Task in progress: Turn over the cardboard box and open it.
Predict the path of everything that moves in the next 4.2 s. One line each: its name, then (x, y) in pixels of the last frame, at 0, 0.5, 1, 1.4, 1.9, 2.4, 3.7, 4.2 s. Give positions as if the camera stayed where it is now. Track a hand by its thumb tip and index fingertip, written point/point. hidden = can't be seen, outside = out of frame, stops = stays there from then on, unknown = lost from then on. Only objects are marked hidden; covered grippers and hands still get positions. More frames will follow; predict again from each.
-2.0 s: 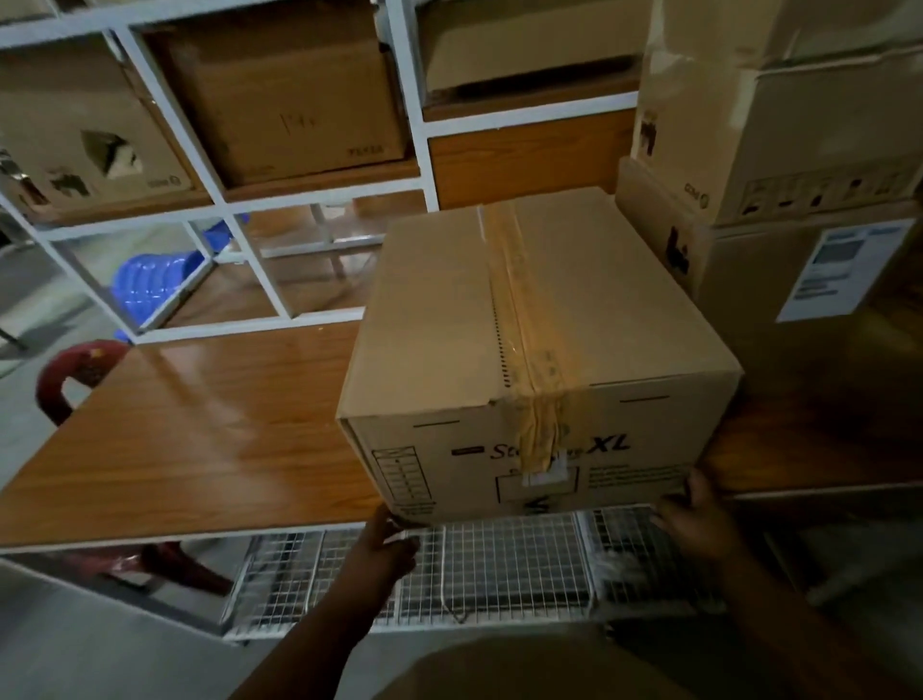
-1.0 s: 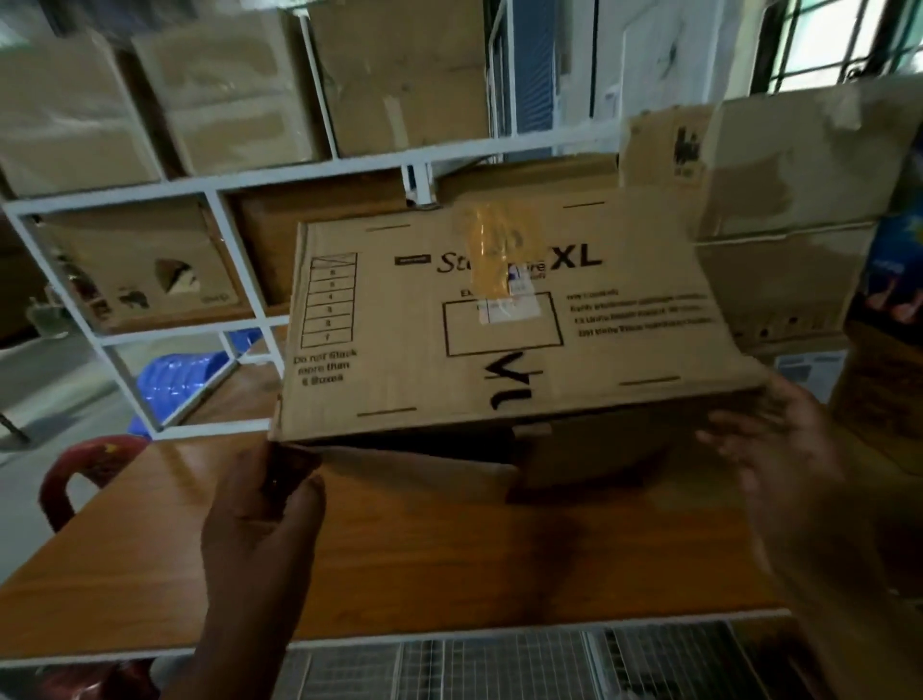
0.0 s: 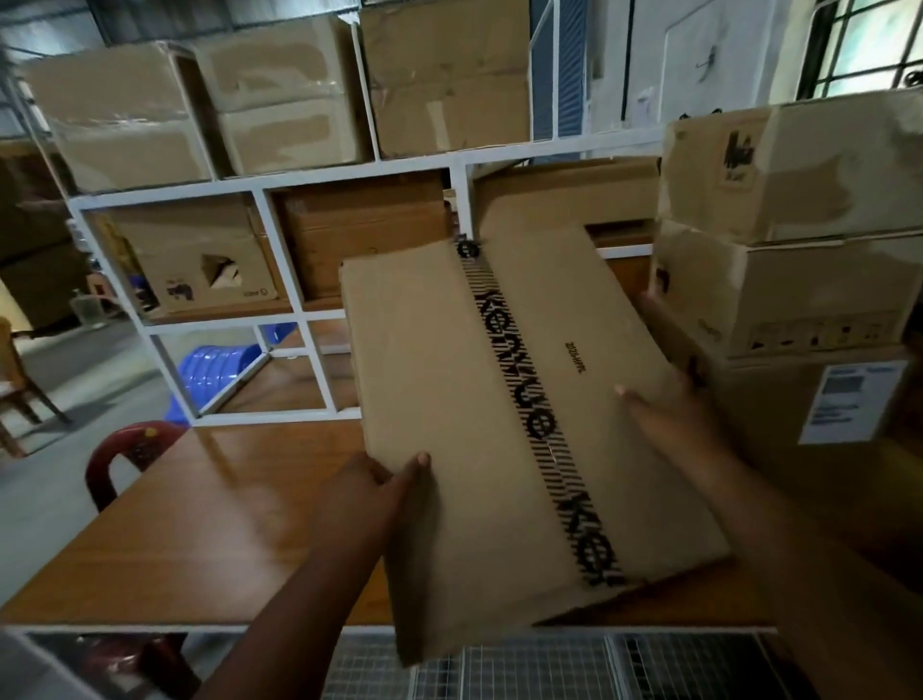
large XL cardboard box: (526, 433) (509, 501) (472, 497) (296, 537) (285, 500) (151, 520) (81, 494) (31, 504)
left hand: (424, 451)/(392, 482) (394, 503)/(355, 473) (373, 552)/(368, 497) (363, 600)/(365, 544) (320, 535)/(276, 450) (120, 670)/(62, 579) outside outside
right hand: (615, 385)/(655, 368) (469, 428)/(490, 433) (406, 439)/(438, 424) (309, 485)/(313, 448) (268, 400)/(266, 354) (93, 599)/(173, 596) (122, 528)/(146, 498) (89, 552)/(120, 531)

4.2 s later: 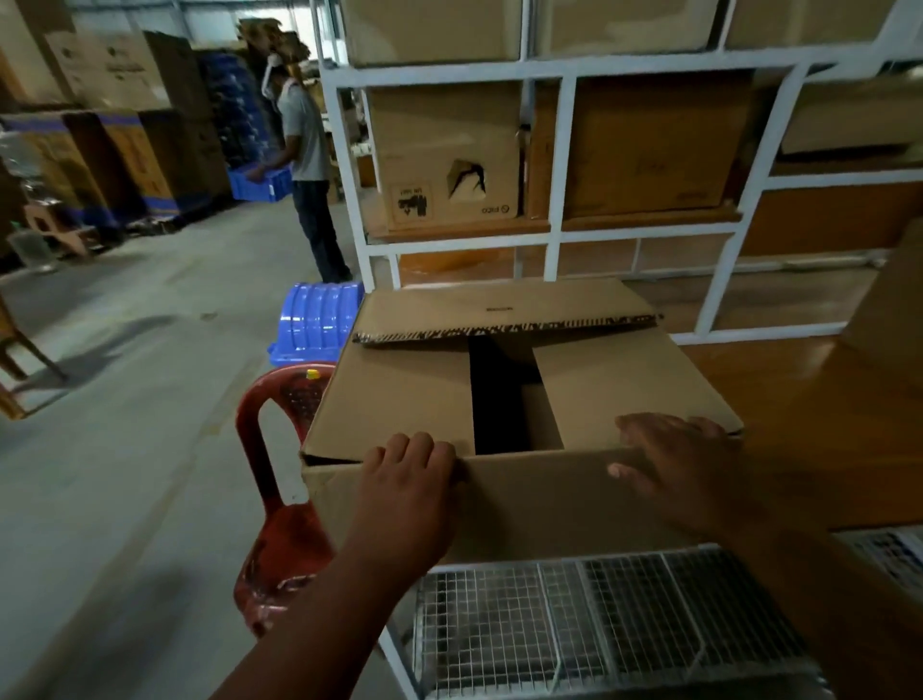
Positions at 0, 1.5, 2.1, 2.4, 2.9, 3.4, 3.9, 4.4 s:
large XL cardboard box: (512, 419) (490, 322) (497, 358) (506, 378) (526, 398) (711, 411) (799, 458) (619, 440)
left hand: (458, 483)/(447, 472) (472, 306)/(457, 263) (473, 339)/(447, 288) (481, 350)/(454, 301) (558, 382)/(556, 403) (890, 364)/(879, 385) (820, 433)/(804, 449) (433, 473)/(425, 464)
right hand: (608, 464)/(618, 443) (498, 296)/(515, 256) (513, 332)/(522, 282) (524, 337)/(534, 289) (585, 372)/(579, 350) outside/(912, 409) outside/(898, 471) (489, 481)/(501, 446)

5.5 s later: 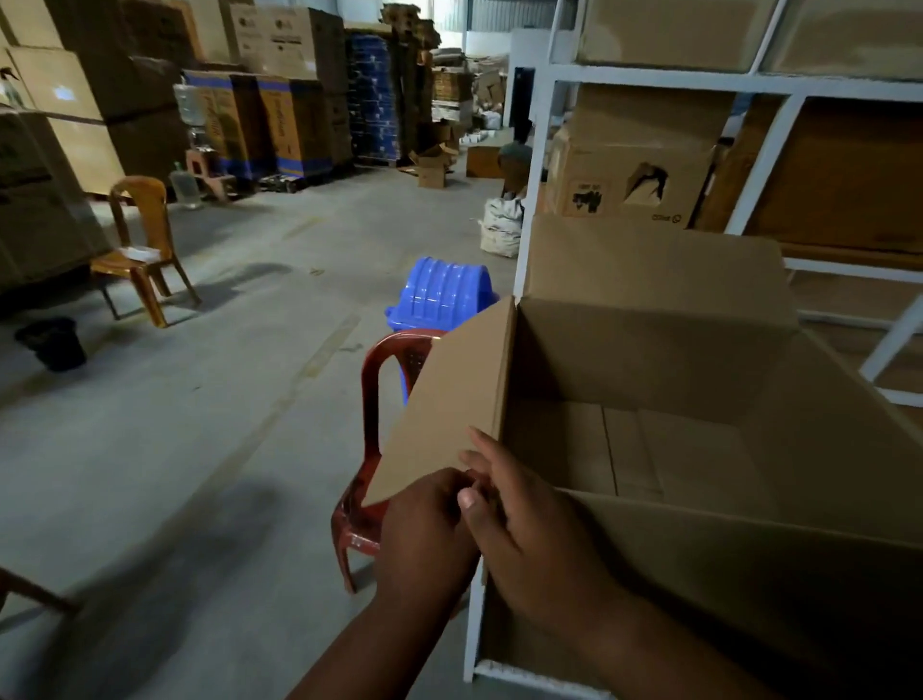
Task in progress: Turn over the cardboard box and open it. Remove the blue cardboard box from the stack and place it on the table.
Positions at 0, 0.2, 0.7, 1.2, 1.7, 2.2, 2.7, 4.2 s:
large XL cardboard box: (649, 462) (669, 473) outside outside hidden hidden hidden hidden
left hand: (479, 485)/(488, 507) (528, 492)/(532, 496) outside unknown
right hand: (469, 489)/(466, 421) (520, 489)/(520, 423) outside unknown

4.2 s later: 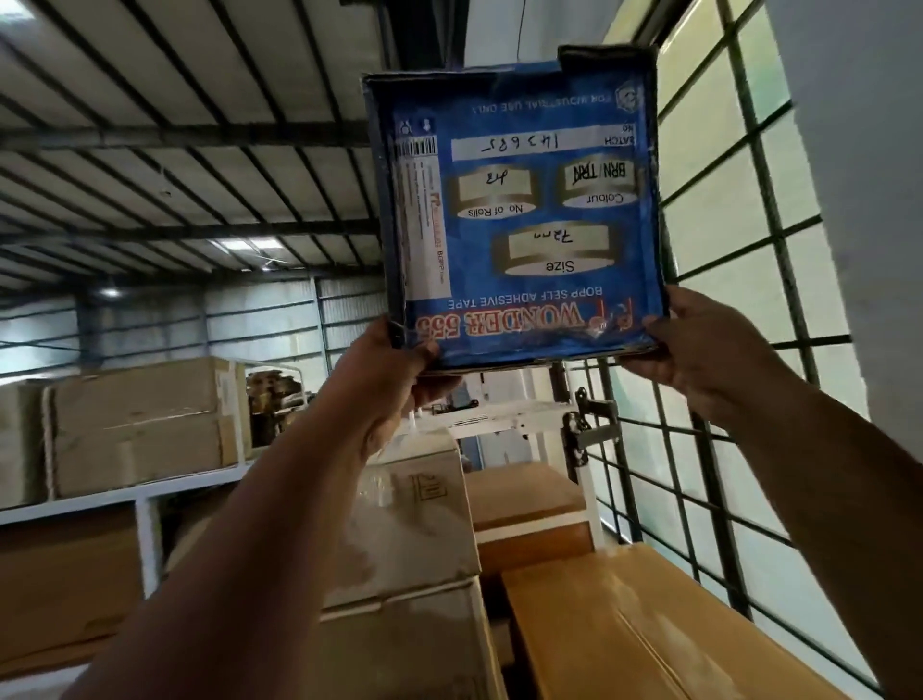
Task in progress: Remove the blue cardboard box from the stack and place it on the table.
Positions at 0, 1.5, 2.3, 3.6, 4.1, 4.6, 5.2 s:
blue printed cardboard box: (519, 214) (389, 391) stops
taped brown 'handle with care' box: (656, 635) (656, 635) outside hidden hidden hidden outside
left hand: (434, 353)/(432, 329) outside outside outside unknown
right hand: (640, 320)/(630, 296) outside/(755, 686) outside unknown

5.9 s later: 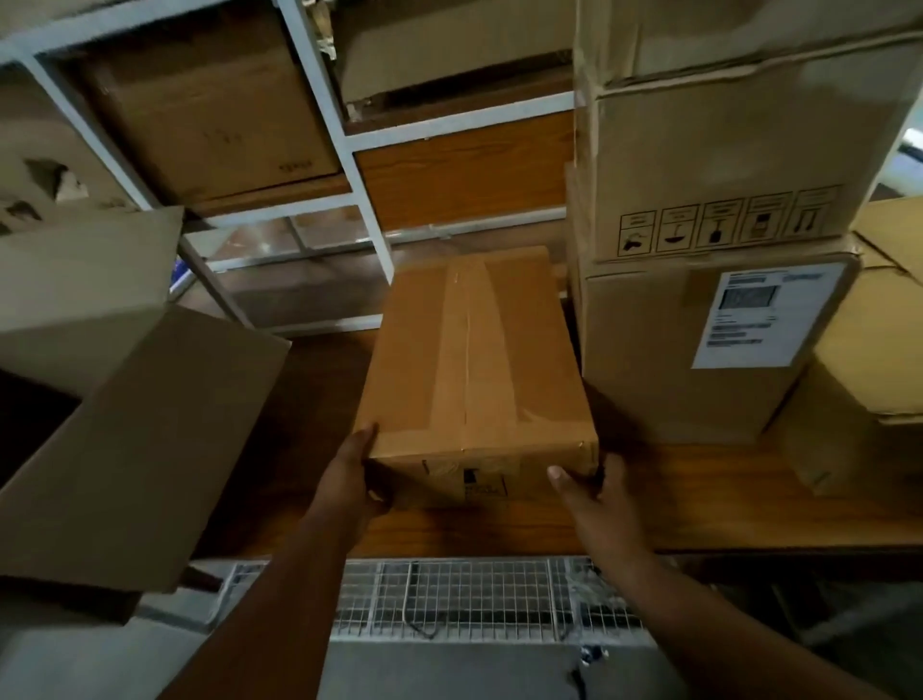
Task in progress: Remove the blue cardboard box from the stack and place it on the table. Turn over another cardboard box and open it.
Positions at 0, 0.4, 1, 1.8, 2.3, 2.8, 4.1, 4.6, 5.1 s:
taped brown 'handle with care' box: (473, 375) (461, 400) stops
yellow-brown box with blue logo: (865, 354) (865, 354) (865, 354) outside outside outside hidden hidden (409, 485)
left hand: (378, 425)/(383, 433) (439, 534)/(430, 522) (788, 623)/(810, 642) (897, 386)/(850, 416) (889, 349)/(856, 387) (906, 375)/(895, 429) unknown
right hand: (555, 468)/(577, 454) (575, 531)/(614, 499) outside outside outside outside unknown

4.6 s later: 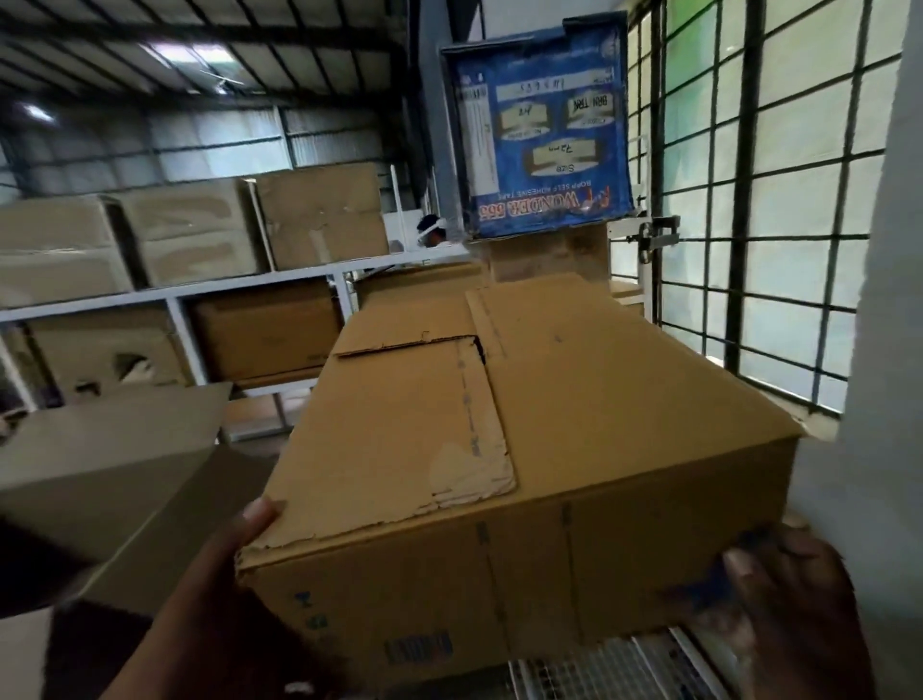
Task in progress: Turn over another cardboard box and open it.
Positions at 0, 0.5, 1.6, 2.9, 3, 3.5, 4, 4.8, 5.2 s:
yellow-brown box with blue logo: hidden (421, 475) (426, 426) (392, 356) (393, 364) (392, 372) (388, 371) (387, 454) (364, 450)

